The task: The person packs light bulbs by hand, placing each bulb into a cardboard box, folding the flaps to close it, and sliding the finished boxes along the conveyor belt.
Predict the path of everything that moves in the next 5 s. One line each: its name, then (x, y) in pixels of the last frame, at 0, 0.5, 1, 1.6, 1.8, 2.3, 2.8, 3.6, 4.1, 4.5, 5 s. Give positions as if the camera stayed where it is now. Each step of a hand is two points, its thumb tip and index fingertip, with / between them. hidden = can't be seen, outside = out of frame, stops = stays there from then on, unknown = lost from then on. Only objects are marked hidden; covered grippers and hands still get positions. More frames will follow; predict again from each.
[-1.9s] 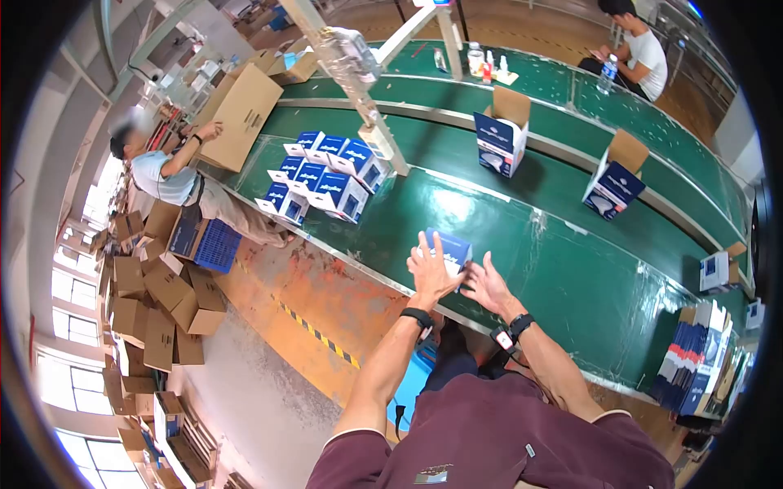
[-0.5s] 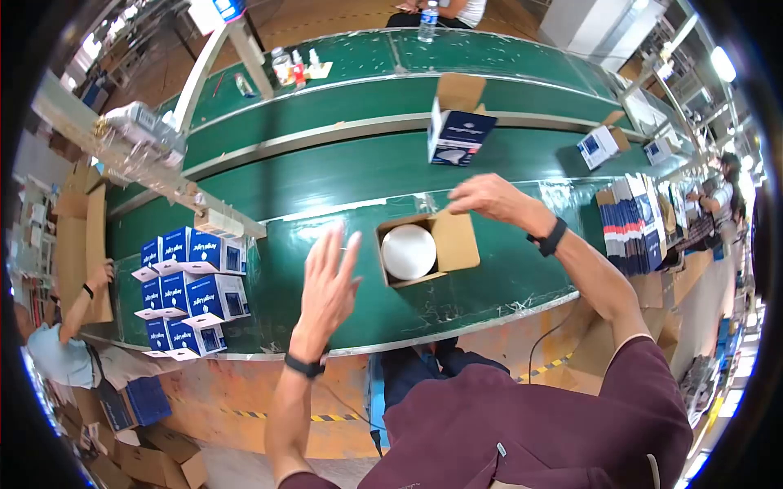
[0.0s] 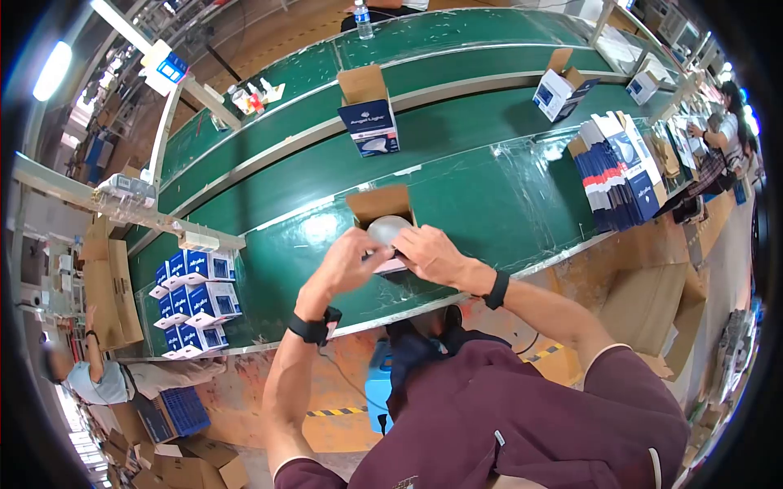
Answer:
blue and white light bulb box: (387, 237) (401, 238) (400, 236) (392, 236) (398, 236) (403, 237) (411, 242) (404, 252) (410, 258) (411, 251) (409, 250)
left hand: (384, 249)/(379, 250) (408, 231)/(406, 238) (413, 241)/(415, 238) (397, 267)/(373, 217) (404, 271)/(388, 238) (415, 268)/(407, 265) (416, 278)/(408, 273) (414, 283)/(410, 258) (408, 289)/(407, 265) (410, 272)/(393, 257) (395, 254)/(381, 244)
right hand: (400, 264)/(397, 247) (422, 239)/(418, 219) (422, 244)/(409, 208) (401, 238)/(395, 214) (422, 269)/(409, 232) (432, 265)/(435, 258) (427, 233)/(423, 209) (419, 264)/(399, 239) (424, 271)/(413, 267) (426, 268)/(427, 247) (420, 247)/(427, 225)

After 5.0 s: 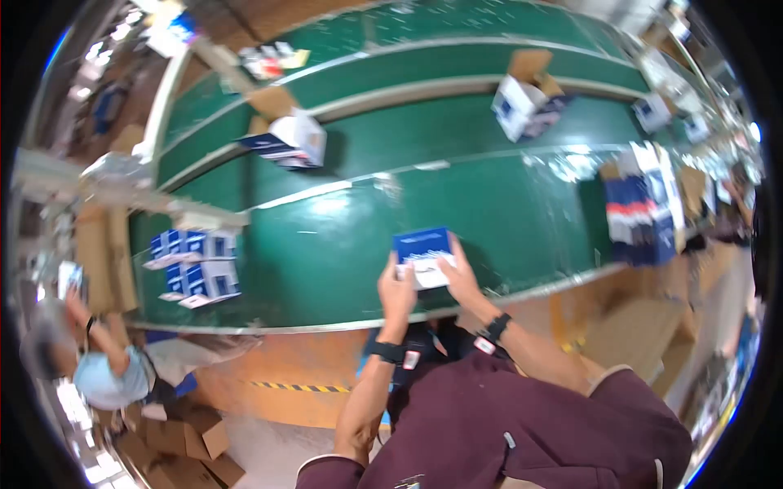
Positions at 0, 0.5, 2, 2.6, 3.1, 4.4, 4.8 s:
blue and white light bulb box: (425, 257) (417, 246) (157, 286) (157, 286) (157, 286) hidden hidden
blue and white light bulb box: (286, 134) (286, 134) (255, 203) (346, 221) (363, 246) (347, 231) (330, 231)
left hand: (410, 262)/(395, 248) (442, 256)/(390, 230) (156, 290)/(139, 294) (319, 194)/(324, 179) (381, 229)/(383, 237) (375, 236)/(380, 233) (259, 168)/(249, 149)
right hand: (438, 258)/(447, 232) (463, 240)/(430, 238) (350, 167)/(331, 170) (370, 242)/(369, 237) (386, 243)/(395, 215) (375, 243)/(396, 198) (374, 231)/(369, 203)

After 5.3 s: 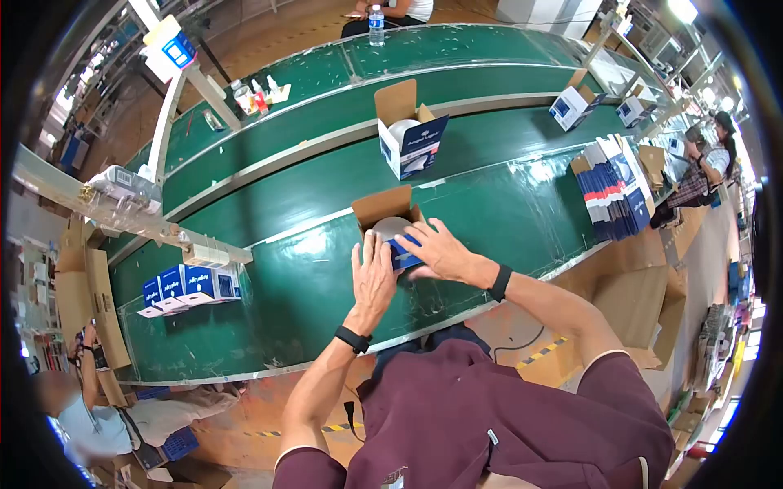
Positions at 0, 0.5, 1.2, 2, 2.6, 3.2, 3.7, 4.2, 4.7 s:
blue and white light bulb box: (391, 235) (399, 239) (393, 251) (397, 258) (392, 252) (356, 268) (254, 288) (244, 289) (244, 292)
blue and white light bulb box: (410, 138) (410, 138) (410, 138) (410, 138) (410, 138) (410, 138) (317, 154) (384, 194) (436, 247)
left hand: (397, 269)/(386, 243) (395, 276)/(389, 271) (392, 287)/(407, 265) (389, 285)/(372, 260) (389, 273)/(367, 255) (379, 259)/(346, 246) (260, 282)/(227, 273) (247, 283)/(214, 276) (268, 266)/(231, 260)
right hand: (413, 271)/(403, 239) (418, 270)/(412, 257) (415, 226)/(408, 211) (411, 276)/(397, 264) (412, 261)/(414, 237) (384, 251)/(374, 249) (315, 182)/(312, 158) (435, 169)/(409, 166) (441, 191)/(416, 198)

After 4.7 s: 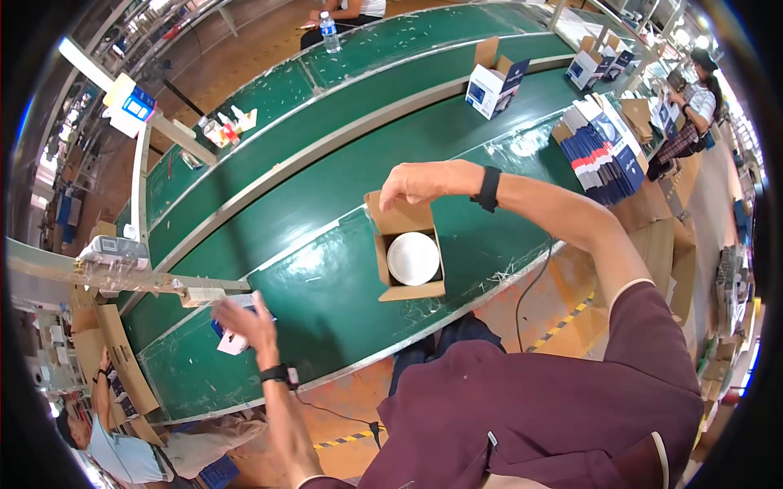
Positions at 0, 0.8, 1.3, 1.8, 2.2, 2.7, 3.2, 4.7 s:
blue and white light bulb box: (410, 254) (434, 240) (426, 245) (423, 241) (422, 246) (419, 245) (424, 250) (425, 265)
left hand: (260, 296)/(225, 296) (429, 221)/(438, 234) (430, 245)/(432, 247) (430, 249)/(433, 249) (359, 222)/(344, 186) (434, 282)/(421, 271) (430, 286)/(420, 283) (424, 297)/(427, 273)
right hand: (408, 195)/(383, 206) (444, 251)/(443, 226) (439, 253)/(437, 222) (445, 256)/(441, 223) (434, 234)/(425, 217) (440, 284)/(438, 261) (447, 283)/(452, 273) (445, 280)/(429, 263)

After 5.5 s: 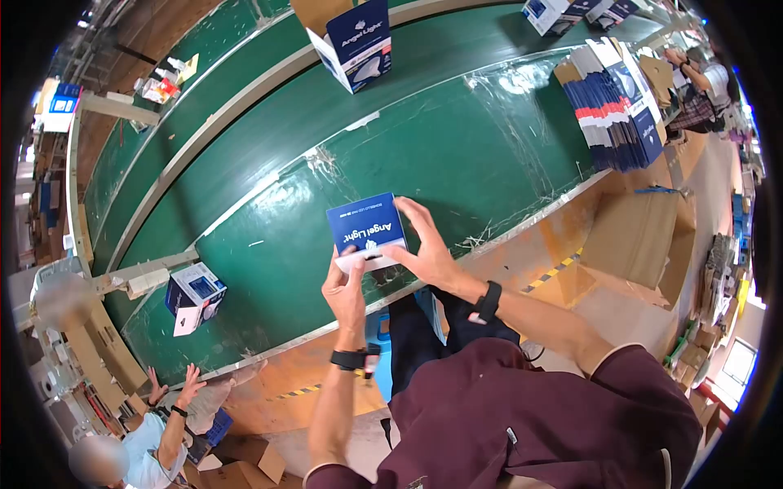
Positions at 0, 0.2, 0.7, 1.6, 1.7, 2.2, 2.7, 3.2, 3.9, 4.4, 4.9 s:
blue and white light bulb box: (368, 232) (370, 233) (278, 241) (156, 365) stops
blue and white light bulb box: (352, 46) (352, 46) (352, 46) (312, 64) (315, 69) (370, 193) (389, 195) (400, 198) (391, 198) (395, 179) (407, 211)
left hand: (361, 263)/(345, 244) (357, 249)/(333, 234) (255, 290)/(235, 282) (268, 313)/(262, 303) (269, 288)/(262, 276) (334, 223)/(326, 190) (395, 195)/(402, 213) (408, 216)/(411, 215) (259, 171)/(256, 151) (407, 246)/(381, 199) (406, 243)/(369, 202)
right hand: (389, 249)/(396, 210) (385, 237)/(396, 206) (288, 243)/(287, 216) (243, 116)/(233, 77) (272, 83)/(266, 51) (382, 146)/(365, 142) (414, 228)/(409, 211) (431, 241)/(417, 195) (422, 206)/(414, 196) (408, 250)/(393, 177) (416, 222)/(413, 212)

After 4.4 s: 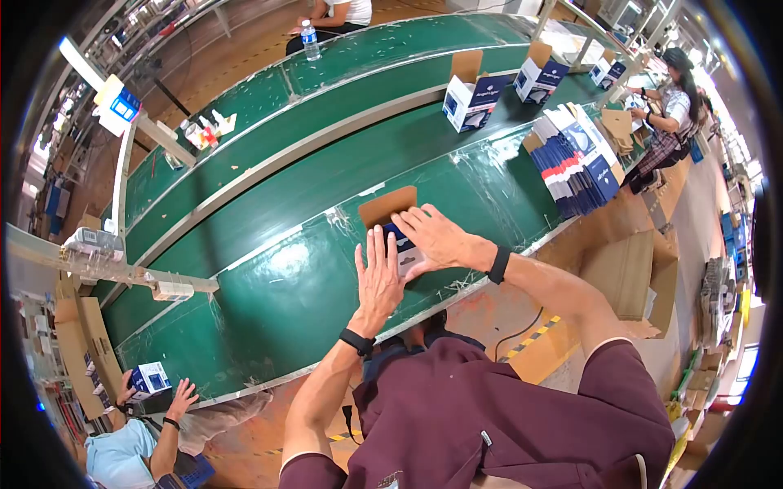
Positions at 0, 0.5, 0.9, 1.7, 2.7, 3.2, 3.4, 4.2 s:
blue and white light bulb box: (396, 235) (409, 257) (417, 278) (410, 278) (414, 284) stops
left hand: (406, 274)/(389, 234) (406, 262)/(381, 233) (413, 280)/(412, 284) (422, 308)/(411, 287) (408, 316)/(408, 309) (399, 322)/(421, 304) (398, 319)/(425, 300) (415, 313)/(421, 285)
right hand: (407, 272)/(397, 218) (413, 248)/(411, 243) (422, 270)/(419, 267) (434, 302)/(427, 278) (446, 303)/(441, 297) (440, 284)/(435, 249) (429, 294)/(427, 251) (427, 296)/(408, 272)

